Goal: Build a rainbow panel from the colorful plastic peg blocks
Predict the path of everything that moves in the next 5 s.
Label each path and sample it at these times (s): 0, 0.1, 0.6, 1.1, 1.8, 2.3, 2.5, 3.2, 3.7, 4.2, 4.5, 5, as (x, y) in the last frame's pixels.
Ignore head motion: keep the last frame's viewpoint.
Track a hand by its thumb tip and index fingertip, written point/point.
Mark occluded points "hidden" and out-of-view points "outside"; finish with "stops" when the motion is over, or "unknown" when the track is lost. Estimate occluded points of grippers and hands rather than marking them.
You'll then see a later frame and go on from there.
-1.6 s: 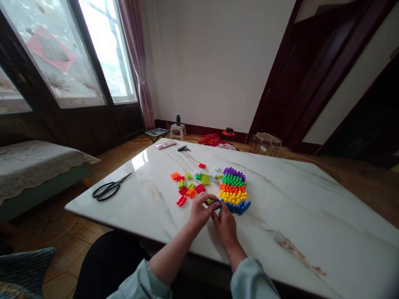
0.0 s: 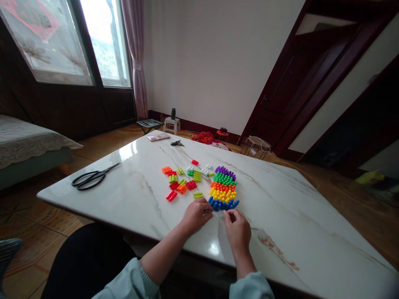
lime green peg block: (198, 195) (198, 195) (198, 195) (200, 195) (209, 203) (209, 205) (210, 205) (245, 186) (241, 182) (237, 182) stops
left hand: (210, 215)/(214, 212) (211, 216)/(215, 212) (208, 213)/(213, 213) (196, 201)/(203, 195) (208, 207)/(207, 205) (207, 211)/(206, 212) (203, 210)/(208, 208) (199, 204)/(205, 204) stops
right hand: (225, 211)/(225, 216) (223, 213)/(223, 218) (211, 208)/(208, 213) (207, 210)/(207, 215) (210, 206)/(209, 205) (210, 208)/(208, 204) (210, 208)/(209, 204) (248, 185)/(247, 186) (238, 182)/(239, 183) (218, 171)/(215, 169) (200, 181)/(192, 169) (192, 183)/(196, 176)

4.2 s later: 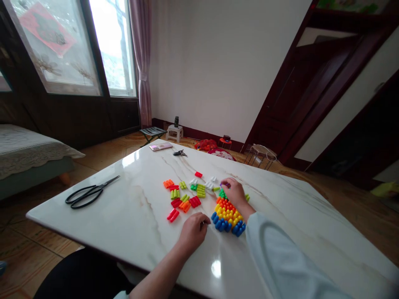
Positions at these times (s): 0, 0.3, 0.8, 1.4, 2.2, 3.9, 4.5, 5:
lime green peg block: (201, 194) (201, 194) (205, 194) (209, 193) (209, 212) (247, 205) stops
lime green peg block: (201, 188) (201, 188) (199, 194) (196, 194) (196, 194) (196, 194) hidden hidden
left hand: (203, 227)/(211, 226) (202, 228)/(211, 226) (202, 229)/(211, 225) (203, 221)/(207, 209) (206, 215)/(206, 217) (206, 221)/(211, 222) (206, 223)/(209, 223) unknown
right hand: (225, 186)/(222, 183) (205, 197)/(197, 183) (197, 200)/(201, 190) (207, 194)/(205, 189) (210, 215)/(208, 210) (206, 195)/(197, 192) (185, 186)/(184, 184) unknown

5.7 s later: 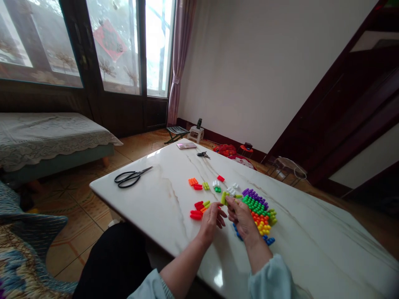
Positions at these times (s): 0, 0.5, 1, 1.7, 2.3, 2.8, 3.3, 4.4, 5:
lime green peg block: (225, 198) (234, 218) (277, 221) (274, 220) (273, 219) (273, 222) stops
lime green peg block: (224, 198) (224, 210) (223, 213) (228, 219) (229, 219) (230, 220) (237, 221) (270, 224) (279, 227)
left hand: (216, 204)/(224, 207) (226, 212)/(228, 216) (225, 210)/(226, 208) (230, 214)/(231, 215) (231, 217)/(230, 216) (232, 220)/(228, 212) (233, 220)/(229, 216) (231, 214)/(230, 216) (210, 215)/(211, 200)
right hand: (226, 197)/(228, 203) (224, 210)/(227, 212) (277, 218)/(276, 214) (272, 226)/(276, 224) (274, 224)/(274, 221) (258, 217)/(257, 212) (240, 225)/(243, 216) (268, 230)/(269, 224) (222, 236)/(219, 238)

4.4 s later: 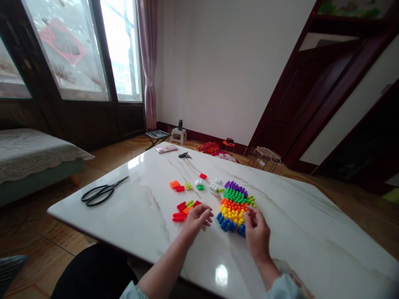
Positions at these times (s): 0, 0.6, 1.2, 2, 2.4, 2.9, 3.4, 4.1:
lime green peg block: (190, 203) (191, 204) (193, 192) hidden hidden (197, 204) (208, 219) (208, 221)
lime green peg block: (188, 186) (188, 186) (188, 186) (190, 184) (191, 184) (207, 203) (218, 218) (256, 219)
left hand: (210, 209)/(211, 211) (192, 214)/(193, 199) (192, 202)/(195, 191) (192, 186)/(192, 184) (192, 191)/(192, 186) (205, 201)/(203, 200) (217, 219)/(216, 216) (219, 219)/(218, 218)
right hand: (245, 215)/(246, 210) (205, 231)/(203, 234) (205, 231)/(203, 234) (206, 231)/(203, 234) (206, 231)/(203, 234) (205, 229)/(206, 217) (219, 225)/(217, 218) (256, 223)/(257, 222)

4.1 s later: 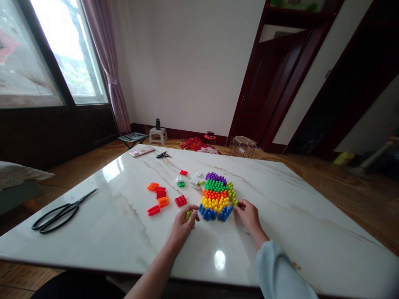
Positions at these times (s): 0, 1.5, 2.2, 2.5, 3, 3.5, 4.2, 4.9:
lime green peg block: (188, 215) (212, 214) (236, 200) stops
lime green peg block: (202, 183) (202, 183) (202, 183) (202, 183) (202, 183) (203, 181) (177, 196) (177, 196)
left hand: (198, 211)/(199, 210) (190, 211)/(201, 206) (185, 206)/(198, 206) (181, 204)/(193, 206) (193, 188)/(198, 183) (203, 184)/(205, 180) (177, 185)/(180, 180) (175, 181)/(178, 175)
right hand: (235, 206)/(236, 205) (213, 216)/(213, 210) (238, 201)/(240, 200) (212, 218)/(211, 222) (192, 239)/(194, 241) stops

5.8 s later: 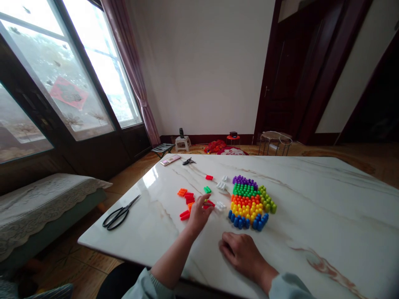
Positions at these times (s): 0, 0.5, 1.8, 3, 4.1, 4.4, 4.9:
red peg block: (209, 178) (209, 178) (210, 177) (203, 187) stops
orange peg block: (182, 193) (182, 193) (182, 193) (191, 193) (194, 192) stops
red peg block: (189, 196) (189, 196) hidden (198, 194) (202, 192) stops
red peg block: (185, 215) (185, 215) (185, 215) (185, 215) (203, 205) (207, 202) (207, 200)
orange peg block: (194, 207) (194, 207) (194, 207) (194, 207) (203, 206) stops
left hand: (210, 208)/(211, 196) (204, 213)/(195, 198) (214, 181)/(214, 178) (187, 199)/(191, 190) (204, 209)/(205, 194) (210, 208)/(212, 200) (206, 205)/(208, 199)

